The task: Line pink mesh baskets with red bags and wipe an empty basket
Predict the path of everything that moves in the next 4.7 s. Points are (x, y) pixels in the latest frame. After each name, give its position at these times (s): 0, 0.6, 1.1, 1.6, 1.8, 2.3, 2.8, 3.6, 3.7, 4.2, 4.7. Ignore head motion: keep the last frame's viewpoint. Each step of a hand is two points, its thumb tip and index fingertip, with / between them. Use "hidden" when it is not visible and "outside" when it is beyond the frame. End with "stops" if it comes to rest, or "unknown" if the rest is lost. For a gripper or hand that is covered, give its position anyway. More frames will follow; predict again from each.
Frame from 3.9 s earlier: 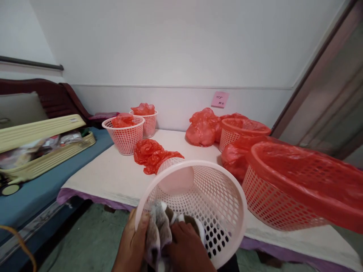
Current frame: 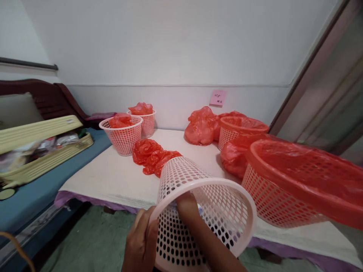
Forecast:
empty pink mesh basket: (200, 216) (194, 206) (195, 205) (203, 217) (202, 215) (201, 210) (205, 211) (207, 218) (204, 215) (203, 215) (204, 209)
striped cleaning cloth: hidden (167, 227) (161, 217) (171, 200) (167, 200) (166, 222) (171, 229) (170, 211) (171, 204) (170, 210) (177, 232)
left hand: (153, 219)/(159, 208) (149, 194)/(154, 190) (148, 208)/(149, 201) (154, 212)/(157, 206) (154, 213)/(157, 204) (154, 201)/(158, 195) (160, 196)/(161, 193) (162, 211)/(164, 203) (162, 213)/(165, 204) (159, 207)/(163, 200) (161, 189)/(162, 185)

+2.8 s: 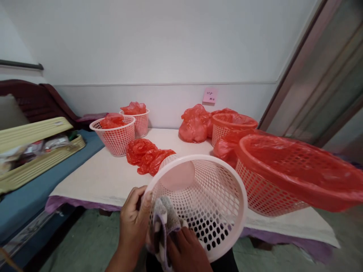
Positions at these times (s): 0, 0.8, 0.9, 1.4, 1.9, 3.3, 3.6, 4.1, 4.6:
empty pink mesh basket: (195, 206) (197, 212) (194, 209) (193, 210) (194, 204) (187, 210) (184, 204) (183, 202) (180, 203)
striped cleaning cloth: (164, 225) (164, 208) (165, 201) (164, 207) (171, 228) hidden (157, 218) (161, 227) (149, 218)
left hand: (151, 194)/(153, 191) (153, 208)/(156, 201) (153, 210)/(156, 201) (151, 205)/(154, 197) (152, 187)/(153, 183) (150, 216)/(154, 208) (142, 199)/(145, 195) (142, 184)/(144, 183) (132, 202)/(133, 198)
right hand: (167, 244)/(163, 233) (167, 211)/(161, 203) (169, 202)/(165, 199) (169, 222)/(162, 215) (175, 246)/(170, 237) (169, 196)/(164, 193) (161, 236)/(152, 228) (166, 243)/(162, 236) (152, 238)/(147, 228)

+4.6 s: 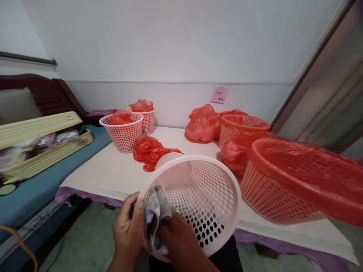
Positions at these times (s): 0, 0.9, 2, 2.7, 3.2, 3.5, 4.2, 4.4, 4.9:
empty pink mesh basket: (191, 204) (192, 208) (192, 209) (192, 206) (193, 206) (190, 199) (192, 207) (193, 210) (194, 210)
striped cleaning cloth: (157, 216) (169, 201) (157, 221) (165, 195) (164, 206) (166, 228) (159, 215) (168, 208) (172, 196)
left hand: (142, 199)/(143, 195) (153, 206)/(158, 198) (144, 203)/(146, 200) (148, 204)/(152, 198) (149, 197)/(154, 193) (147, 183)/(149, 182) (145, 201)/(145, 196) (145, 200)/(147, 195) (153, 204)/(157, 197)
right hand: (159, 236)/(155, 226) (171, 200)/(167, 195) (154, 246)/(144, 224) (168, 201)/(164, 196) (171, 225)/(164, 217) (173, 249)/(168, 238) (153, 241)/(149, 220) (180, 218)/(173, 214) (174, 202)/(171, 198)

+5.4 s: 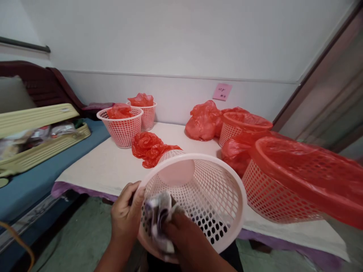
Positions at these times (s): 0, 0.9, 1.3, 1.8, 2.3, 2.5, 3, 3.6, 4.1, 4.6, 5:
empty pink mesh basket: (192, 204) (199, 211) (201, 210) (197, 203) (199, 209) (200, 212) (205, 219) (213, 224) (204, 209) (202, 201) (205, 220)
striped cleaning cloth: (160, 218) (165, 211) (181, 205) (173, 234) (180, 228) (176, 229) (163, 216) (176, 202) (183, 237) (167, 220) (180, 208)
left hand: (145, 188)/(148, 186) (149, 200)/(149, 191) (152, 190)/(154, 181) (151, 181)/(153, 174) (156, 176)/(158, 172) (155, 179)/(155, 176) (149, 204)/(152, 198) (161, 213)/(166, 204) (158, 185)/(160, 178) (157, 198)/(155, 189) (157, 202)/(161, 190)
right hand: (170, 239)/(163, 230) (172, 231)/(166, 223) (191, 218)/(186, 218) (181, 248)/(187, 254) (180, 250)/(179, 240) (176, 251)/(175, 243) (158, 249)/(152, 223) (181, 207)/(174, 202) (192, 253)/(188, 251) (170, 255)/(163, 229) (190, 222)/(186, 223)

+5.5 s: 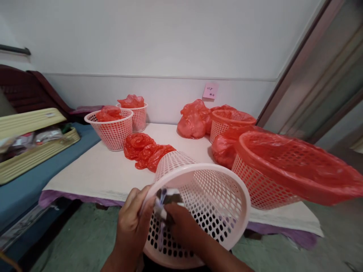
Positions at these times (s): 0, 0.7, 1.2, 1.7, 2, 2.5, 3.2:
empty pink mesh basket: (194, 210) (185, 199) (187, 208) (195, 212) (193, 210) (188, 209) (188, 208)
striped cleaning cloth: (167, 206) (161, 223) (166, 218) (180, 197) (170, 200) (177, 182) (175, 216)
left hand: (151, 199)/(155, 187) (146, 188)/(146, 181) (140, 198)/(143, 189) (157, 204)/(161, 193) (157, 200)/(161, 188) (151, 199)/(154, 185) (149, 188)/(152, 179)
right hand: (171, 223)/(163, 220) (167, 246)/(162, 230) (174, 236)/(172, 232) (185, 204)/(180, 203) (173, 214)/(168, 208) (187, 184)/(183, 179) (190, 227)/(188, 228)

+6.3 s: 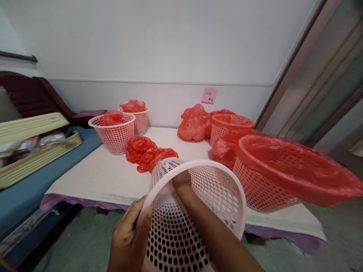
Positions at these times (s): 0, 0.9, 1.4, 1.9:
empty pink mesh basket: (191, 216) (189, 214) (190, 210) (192, 209)
striped cleaning cloth: hidden (162, 211) (166, 231) (159, 218)
left hand: (152, 208)/(153, 193) (146, 198)/(149, 189) (149, 183)/(150, 178) (145, 200)/(146, 192)

